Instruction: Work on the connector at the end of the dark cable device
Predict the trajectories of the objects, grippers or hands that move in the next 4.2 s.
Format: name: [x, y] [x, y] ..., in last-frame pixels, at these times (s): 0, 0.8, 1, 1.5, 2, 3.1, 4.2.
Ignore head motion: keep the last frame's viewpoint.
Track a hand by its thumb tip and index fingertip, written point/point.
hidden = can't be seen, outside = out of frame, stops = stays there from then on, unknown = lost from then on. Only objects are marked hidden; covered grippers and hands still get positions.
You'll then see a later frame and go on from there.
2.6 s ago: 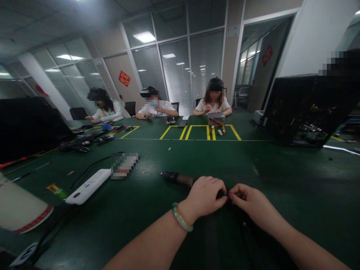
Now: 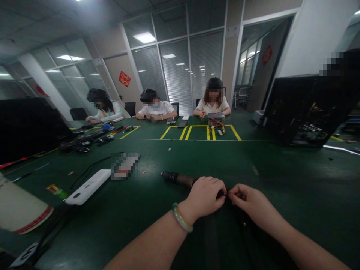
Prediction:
right hand: [231, 196]/[230, 199] [231, 196]/[230, 199] [231, 196]/[230, 199] [231, 195]/[227, 187] [231, 194]/[227, 185] [231, 195]/[227, 191] [231, 196]/[226, 189]

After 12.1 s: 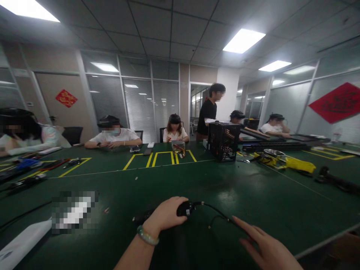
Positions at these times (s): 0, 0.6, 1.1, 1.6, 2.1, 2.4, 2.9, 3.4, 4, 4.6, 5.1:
dark cylindrical device with cable and connector: [166, 213] [145, 212] [147, 208] [150, 206] [153, 206] [153, 207] [158, 205] [161, 207] [162, 205] [159, 205] [159, 205]
left hand: [186, 219]/[188, 201] [167, 210]/[169, 200] [174, 202]/[176, 196] [177, 202]/[178, 197] [176, 204]/[179, 199] [177, 206]/[180, 202] [183, 205]/[184, 202] [164, 185]/[162, 182] [127, 190]/[118, 185] [185, 203]/[185, 200] [184, 204]/[185, 202]
right hand: [243, 233]/[232, 213] [202, 204]/[194, 198] [188, 212]/[187, 213] [188, 205]/[187, 206] [191, 202]/[190, 203] [193, 207]/[192, 208] [192, 205]/[191, 207] stops

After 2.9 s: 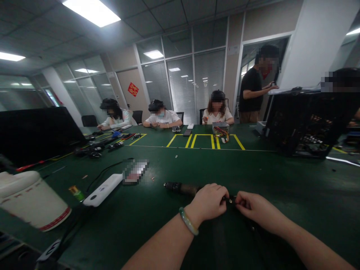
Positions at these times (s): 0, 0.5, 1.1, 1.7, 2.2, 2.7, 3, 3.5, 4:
left hand: [225, 203]/[228, 199] [203, 172]/[200, 168] [167, 167]/[160, 161] [229, 202]/[229, 198] [227, 202]/[229, 200] [225, 198]/[228, 197] [225, 199]/[229, 199] [223, 198]/[226, 197] [225, 203]/[229, 202]
right hand: [238, 206]/[237, 208] [238, 206]/[237, 208] [239, 207]/[237, 208] [240, 203]/[240, 205] [241, 206]/[239, 206] [238, 200]/[234, 201] [236, 201]/[232, 203] [234, 200]/[232, 202] [236, 205]/[233, 206]

